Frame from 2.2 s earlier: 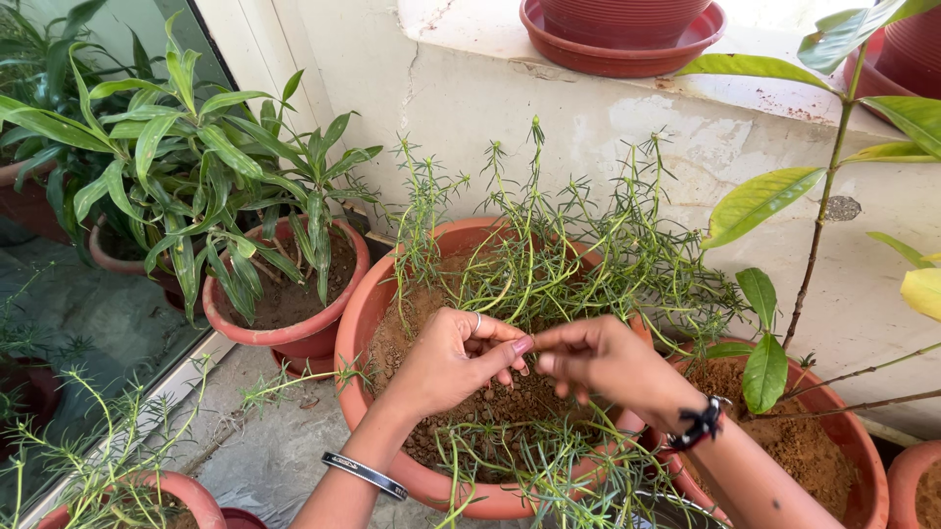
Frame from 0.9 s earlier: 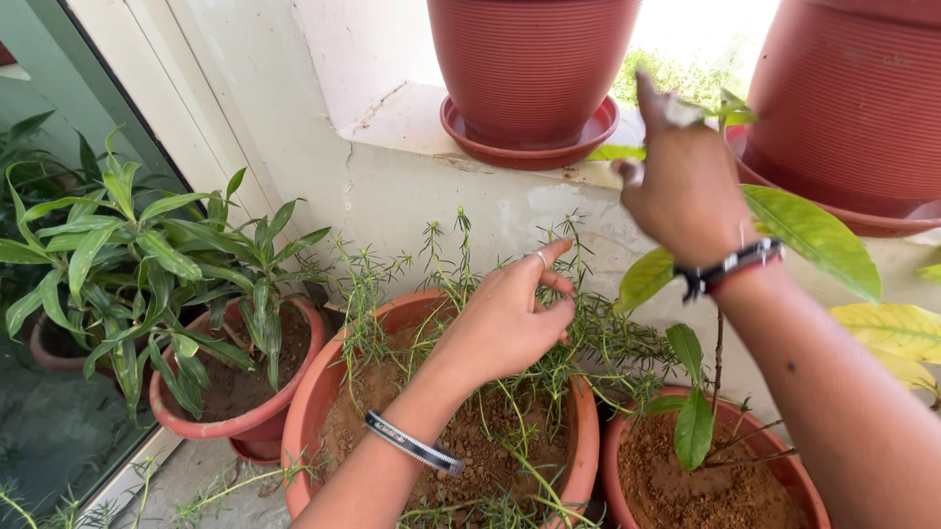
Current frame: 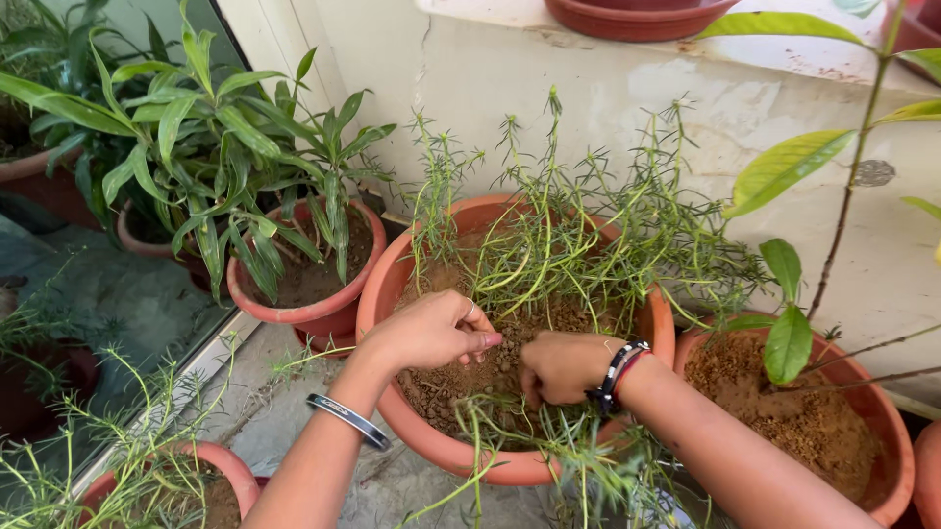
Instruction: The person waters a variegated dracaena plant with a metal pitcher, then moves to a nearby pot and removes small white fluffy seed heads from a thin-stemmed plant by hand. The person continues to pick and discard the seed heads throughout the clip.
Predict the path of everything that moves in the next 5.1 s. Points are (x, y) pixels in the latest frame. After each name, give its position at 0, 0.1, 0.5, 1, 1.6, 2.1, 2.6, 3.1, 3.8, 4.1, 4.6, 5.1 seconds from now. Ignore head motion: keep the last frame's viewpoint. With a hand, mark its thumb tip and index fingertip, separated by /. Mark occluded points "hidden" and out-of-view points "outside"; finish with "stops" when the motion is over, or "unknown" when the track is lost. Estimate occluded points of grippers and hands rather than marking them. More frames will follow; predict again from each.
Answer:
left hand: (495, 343)/(485, 351) (472, 360)/(480, 363) (467, 412)/(491, 405) (446, 427)/(467, 418) (432, 297)/(431, 280) (416, 288)/(419, 279) (430, 303)/(426, 285) (455, 305)/(461, 286) (444, 308)/(452, 290) (447, 309)/(455, 295) (447, 312)/(457, 298) (471, 380)/(469, 380)
right hand: (558, 389)/(539, 404) (535, 371)/(509, 384) (561, 394)/(538, 406) (542, 388)/(514, 402) (469, 372)/(434, 374) (458, 369)/(449, 358) (486, 343)/(460, 332) (476, 302)/(476, 303) (477, 321)/(463, 308) (482, 335)/(470, 318) (480, 330)/(463, 316) (530, 400)/(515, 397)

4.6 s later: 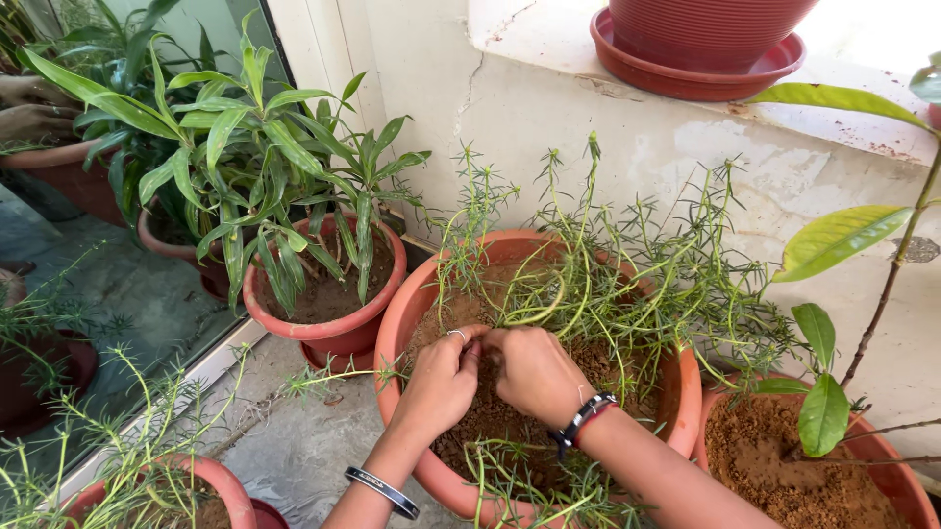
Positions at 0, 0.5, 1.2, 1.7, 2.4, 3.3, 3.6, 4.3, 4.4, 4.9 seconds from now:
thin green stem with white flower: hidden hidden hidden hidden hidden hidden hidden (544, 314) (543, 314) (528, 295)
left hand: (473, 345)/(484, 332) (491, 419)/(488, 419) (471, 357)/(479, 351) (470, 344)/(472, 326) (484, 337)/(471, 322) (475, 340)/(470, 323) (471, 342)/(468, 328) (490, 355)/(488, 326) (498, 353)/(492, 328) (501, 327)/(496, 317)
right hand: (505, 367)/(487, 351) (551, 447)/(534, 442) (547, 387)/(512, 364) (522, 413)/(508, 371) (517, 419)/(483, 391) (555, 367)/(533, 344) (551, 375)/(555, 363) (531, 388)/(519, 379) (545, 387)/(526, 379) (556, 391)/(529, 367)

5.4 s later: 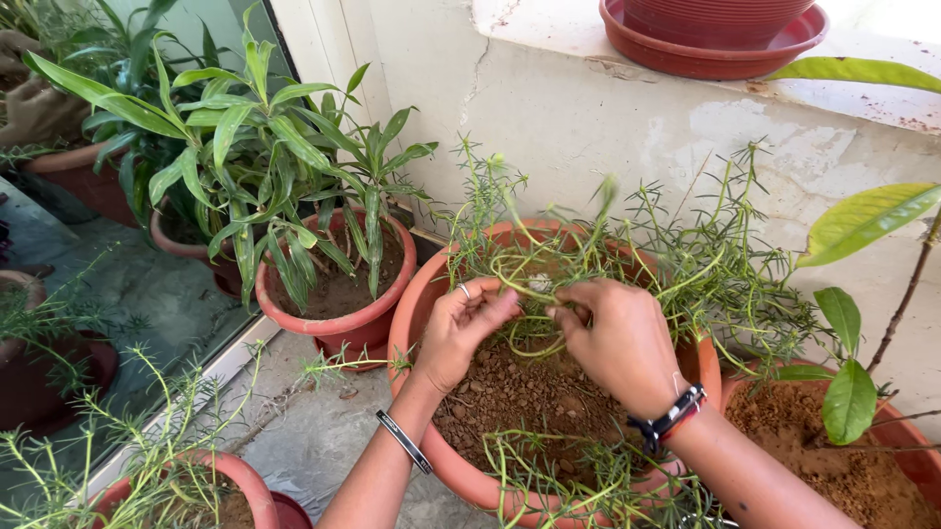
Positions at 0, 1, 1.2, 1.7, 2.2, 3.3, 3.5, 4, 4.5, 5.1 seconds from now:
thin green stem with white flower: (538, 287) (576, 306) (588, 302) (610, 257) (662, 263) (695, 223) (641, 250) (639, 261) (552, 270) (552, 270)
left hand: (507, 302)/(513, 288) (522, 317)/(521, 304) (537, 312)/(542, 297) (571, 304)/(576, 303) (660, 346)/(649, 282) (610, 305)/(646, 269) (619, 303)/(642, 258) (612, 337)/(645, 265) (482, 315)/(490, 298) (455, 385)/(464, 369)
right hand: (558, 313)/(563, 294) (575, 339)/(579, 318) (600, 337)/(600, 329) (693, 265)/(662, 310) (708, 290)/(694, 284) (716, 244)/(710, 238) (719, 246)/(714, 231) (701, 281)/(694, 265) (584, 432)/(561, 417) (531, 410)/(492, 395)

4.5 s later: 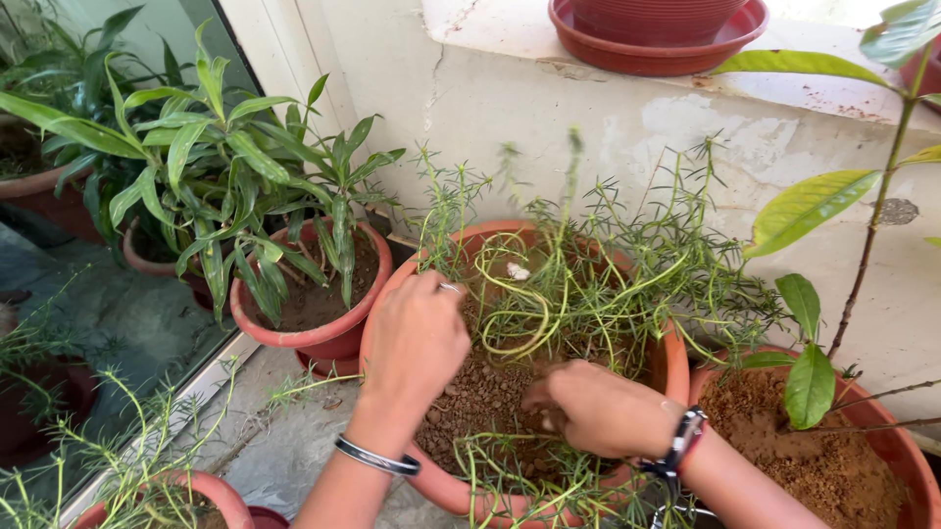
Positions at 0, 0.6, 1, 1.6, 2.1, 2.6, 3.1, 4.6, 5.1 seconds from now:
small pale dried plant scrap: hidden hidden hidden hidden hidden (423, 320) (433, 326) (442, 317) (449, 322)
left hand: (448, 314)/(457, 298) (429, 385)/(439, 369) (407, 350)/(425, 324) (411, 360)/(432, 340) (428, 345)/(435, 333) (409, 307)/(413, 313) (416, 320)/(420, 314) (431, 309)/(435, 310) (439, 316)/(442, 316)
right hand: (554, 423)/(532, 410) (502, 405)/(465, 393) (453, 410)/(426, 369) (443, 404)/(445, 390) (450, 360)/(446, 358) (451, 390)/(434, 382) (441, 416)/(439, 401) (463, 427)/(467, 422) (470, 418)/(466, 418)

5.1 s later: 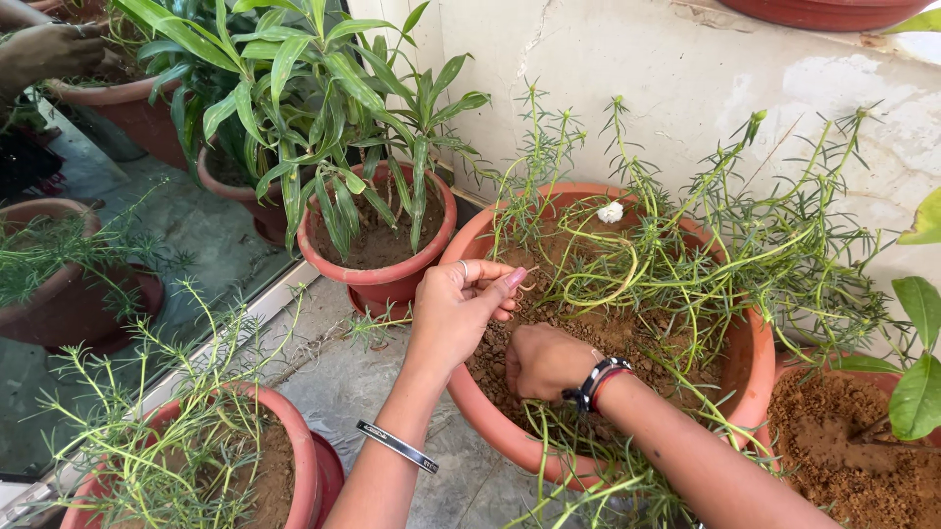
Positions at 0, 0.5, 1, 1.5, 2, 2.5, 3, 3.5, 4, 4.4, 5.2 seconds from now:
trailing green stem with needle leaves: hidden hidden hidden hidden hidden hidden hidden hidden hidden (564, 435) (501, 396)
small pale dried plant scrap: (526, 284) (548, 302) (529, 271) (590, 278) (721, 260) hidden hidden hidden hidden hidden hidden
left hand: (517, 276)/(519, 277) (543, 292)/(541, 293) (515, 270)/(517, 268) (577, 278)/(581, 279) (716, 256)/(718, 261) (912, 173)/(901, 186) (870, 76)/(844, 83) (800, 126)/(790, 132) (711, 218)/(720, 224) (629, 324)/(631, 333) (529, 401)/(541, 393)
right hand: (528, 386)/(523, 386) (526, 386)/(521, 383) (533, 361)/(526, 352) (613, 294)/(604, 275) (732, 269)/(720, 251) (940, 198)/(930, 165) outside (897, 210)/(879, 135) (772, 298)/(746, 269) (671, 398)/(641, 401) (595, 424)/(552, 426)

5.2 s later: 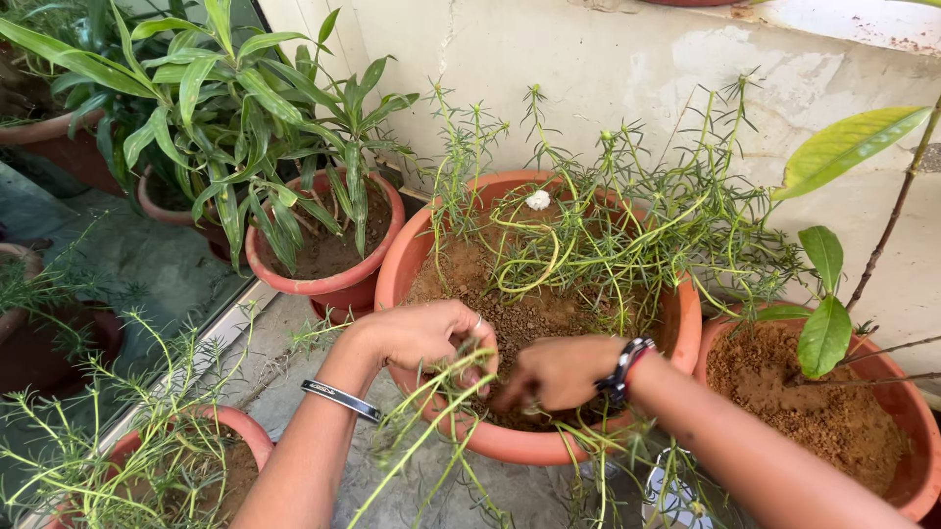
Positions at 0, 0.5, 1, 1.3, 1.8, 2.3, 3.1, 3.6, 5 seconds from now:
trailing green stem with needle leaves: (448, 385) (436, 358) (447, 356) (458, 356) (470, 355) (494, 322) (518, 291) (515, 274) (526, 261)
left hand: (475, 386)/(488, 377) (471, 358)/(472, 352) (472, 352)/(481, 347) (463, 355)/(484, 349) (469, 348)/(490, 347) (492, 338)/(486, 333) (568, 304)/(548, 291) (530, 267)/(519, 272) (517, 220)/(527, 235)
right hand: (544, 399)/(507, 406) (515, 371)/(490, 376) (539, 354)/(520, 355) (525, 372)/(521, 364) (541, 332)/(526, 319) (540, 338)/(530, 324) (548, 321)/(545, 316) (563, 255)/(567, 245) (561, 266)/(557, 243)

